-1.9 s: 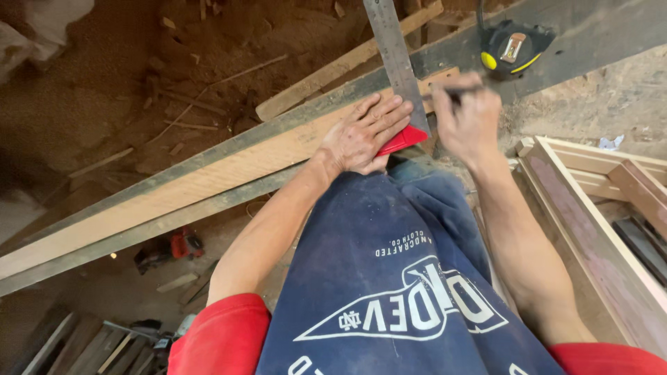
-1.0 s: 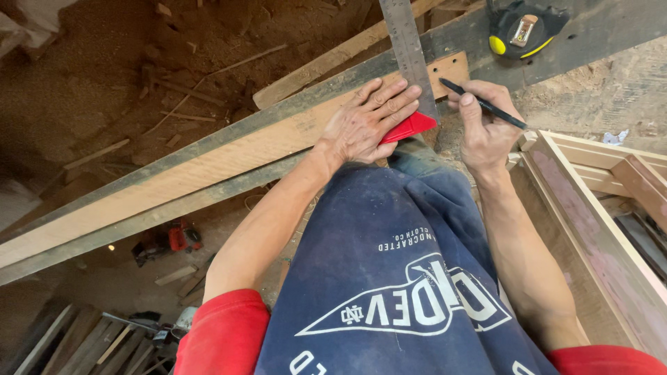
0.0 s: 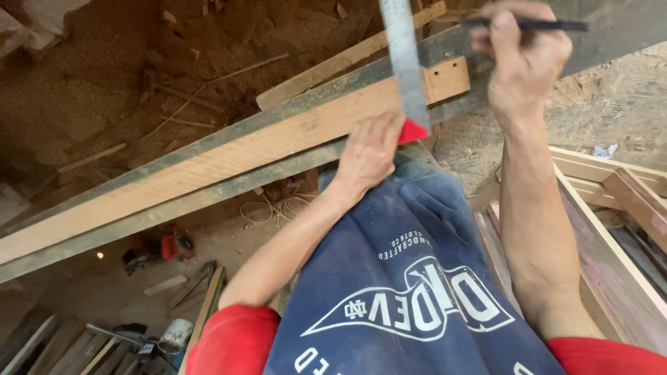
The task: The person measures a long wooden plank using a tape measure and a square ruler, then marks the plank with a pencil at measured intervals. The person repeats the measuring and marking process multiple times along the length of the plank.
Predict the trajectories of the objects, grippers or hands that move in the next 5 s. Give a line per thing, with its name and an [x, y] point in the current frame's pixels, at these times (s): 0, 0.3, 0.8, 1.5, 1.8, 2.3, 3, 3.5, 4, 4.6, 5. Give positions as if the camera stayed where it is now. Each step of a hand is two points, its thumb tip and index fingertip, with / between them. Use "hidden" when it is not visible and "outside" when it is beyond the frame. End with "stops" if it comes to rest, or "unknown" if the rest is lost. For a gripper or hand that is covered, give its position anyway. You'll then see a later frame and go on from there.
steel try square with red handle: [407, 71] [315, 87] [416, 85] [514, 59] [492, 56] [496, 63] [398, 121] [408, 116] [412, 112] [412, 109] [403, 108]
black pencil: [523, 24] [522, 114] [440, 89] [531, 75] [510, 70] [495, 82] [464, 203] [483, 187] [490, 180] [476, 164] [457, 133]
long wooden plank with green edge and holes: [229, 161] [229, 161] [229, 161] [200, 126] [199, 144] [235, 155] [294, 181] stops
left hand: [387, 146]/[399, 110] [338, 146]/[325, 132] [389, 159]/[393, 142] [274, 118]/[260, 91] [282, 136]/[277, 99] [305, 146]/[276, 103] [363, 90]/[363, 66] [368, 93]/[366, 76] [374, 92]/[370, 77] [380, 93]/[375, 78] [379, 94]/[374, 78]
right hand: [508, 16]/[496, 16] [522, 101]/[497, 116] [414, 99]/[412, 105] [498, 80]/[495, 82] [479, 77]/[474, 79] [477, 68]/[470, 77] [481, 174]/[458, 172] [502, 180]/[471, 180] [496, 170]/[475, 166] [473, 154]/[468, 147] [449, 122]/[449, 117]

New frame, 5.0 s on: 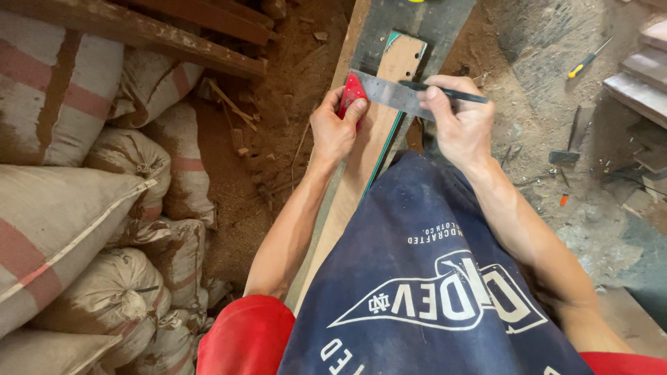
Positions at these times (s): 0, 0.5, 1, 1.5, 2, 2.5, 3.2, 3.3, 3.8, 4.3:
steel try square with red handle: [391, 95] [395, 96] [408, 97] [399, 91] [397, 93] [409, 93] [371, 98] [366, 96] [385, 207] [429, 295]
black pencil: [443, 92] [443, 99] [503, 95] [462, 87] [464, 81] [551, 68] [409, 58] [396, 54] [371, 147] [376, 279]
left hand: [364, 101]/[353, 89] [369, 101]/[356, 89] [370, 99]/[359, 87] [368, 95]/[356, 84] [364, 96]/[350, 86] [362, 102]/[353, 92] [344, 109]/[349, 111] [351, 114]/[349, 117] [380, 231]/[372, 252] [422, 287]/[418, 292]
right hand: [429, 89]/[428, 83] [432, 96]/[430, 90] [493, 87]/[490, 85] [450, 82]/[448, 77] [441, 77]/[440, 73] [528, 63]/[517, 73] [412, 89]/[426, 64] [404, 86]/[417, 59] [388, 152]/[384, 135] [397, 277]/[394, 275]

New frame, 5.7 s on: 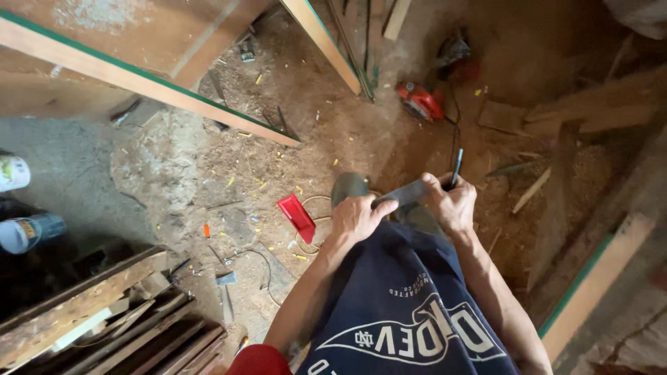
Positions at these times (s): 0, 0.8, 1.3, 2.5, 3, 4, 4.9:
steel try square with red handle: [370, 206] [371, 51] [367, 47] [523, 198] [532, 228] [552, 245] [558, 247]
black pencil: [456, 170] hidden hidden [476, 259] [458, 267] [501, 286] [510, 308]
wooden plank with green painted end: [349, 47] outside outside [569, 230] [535, 247] [546, 288] [544, 299]
left hand: [394, 203]/[376, 205] [373, 42]/[370, 58] [370, 39]/[367, 55] [535, 222]/[521, 204] [533, 255]/[529, 231] [550, 269]/[539, 243] [550, 278]/[545, 258]
right hand: [425, 177]/[432, 190] [390, 61]/[403, 60] [394, 37]/[402, 40] [462, 241]/[459, 236] [442, 261]/[448, 257] [492, 273]/[493, 268] [519, 298]/[519, 300]

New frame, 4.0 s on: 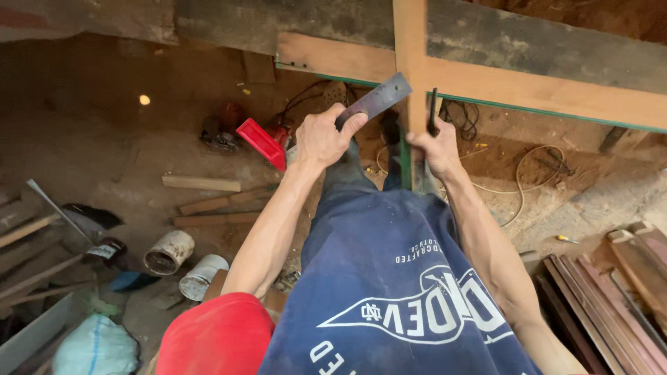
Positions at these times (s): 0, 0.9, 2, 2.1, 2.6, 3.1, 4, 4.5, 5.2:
steel try square with red handle: [339, 120] [342, 103] [340, 100] [340, 100] [340, 98] [331, 101] stops
black pencil: [432, 111] [458, 99] [454, 101] [455, 100] [469, 90] [451, 96] stops
wooden plank with green painted end: [412, 68] [420, 83] [418, 83] [418, 82] stops
left hand: [365, 117]/[347, 121] [386, 93]/[367, 96] [385, 88]/[366, 96] [386, 88]/[367, 96] [385, 86]/[366, 94] [386, 86]/[368, 93] stops
right hand: [413, 137]/[412, 125] [436, 97]/[445, 87] [436, 98]/[439, 88] [437, 97]/[440, 87] [450, 91]/[451, 83] [414, 92]/[420, 85] stops

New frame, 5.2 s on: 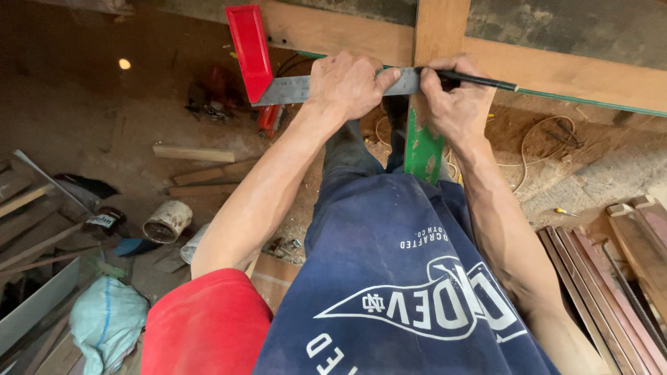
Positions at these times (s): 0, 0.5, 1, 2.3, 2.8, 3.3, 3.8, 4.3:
steel try square with red handle: [333, 85] [335, 84] [348, 84] [287, 229] [296, 260] [286, 202] [545, 181] outside
black pencil: [469, 79] [488, 70] [472, 102] [322, 156] [226, 206] [309, 144] [643, 224] outside
wooden plank with green painted end: [438, 54] [438, 54] [439, 55] [238, 135] [182, 221] outside stops
left hand: [399, 70]/[376, 78] [398, 71]/[377, 79] [399, 71]/[379, 78] [264, 215]/[275, 201] [278, 247]/[298, 244] [278, 182]/[291, 184] [583, 185]/[542, 176] outside
right hand: [429, 71]/[432, 69] [435, 65]/[438, 63] [464, 80]/[468, 63] [318, 173]/[305, 133] [227, 212]/[212, 194] [295, 168]/[300, 166] [638, 192]/[625, 185] outside

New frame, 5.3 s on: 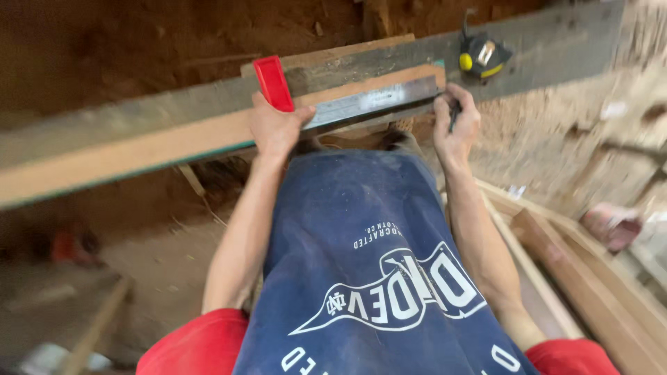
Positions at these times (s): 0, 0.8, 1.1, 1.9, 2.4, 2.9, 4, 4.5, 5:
steel try square with red handle: [349, 105] [362, 102] [364, 101] [369, 101] [346, 111] [336, 106] [336, 102] [380, 125] [403, 109]
black pencil: [454, 115] [464, 116] [461, 112] [464, 110] [466, 113] [451, 95] [471, 113] [501, 105] [540, 97]
long wooden plank with green edge and holes: [198, 141] [198, 141] [198, 141] [198, 141] [198, 141] [223, 118] [266, 112] [309, 115] [309, 115]
left hand: [310, 106]/[274, 96] [319, 106]/[285, 94] [323, 103]/[284, 93] [325, 102]/[282, 91] [304, 114]/[267, 104] [286, 106]/[250, 93] [286, 87]/[260, 80] [335, 121]/[313, 114] [360, 114]/[331, 107]
right hand: [442, 95]/[450, 84] [450, 97]/[456, 89] [449, 98]/[455, 90] [445, 99]/[455, 84] [450, 100]/[459, 86] [448, 96]/[445, 80] [483, 104]/[484, 97] [514, 107]/[520, 96] [548, 109]/[539, 113]

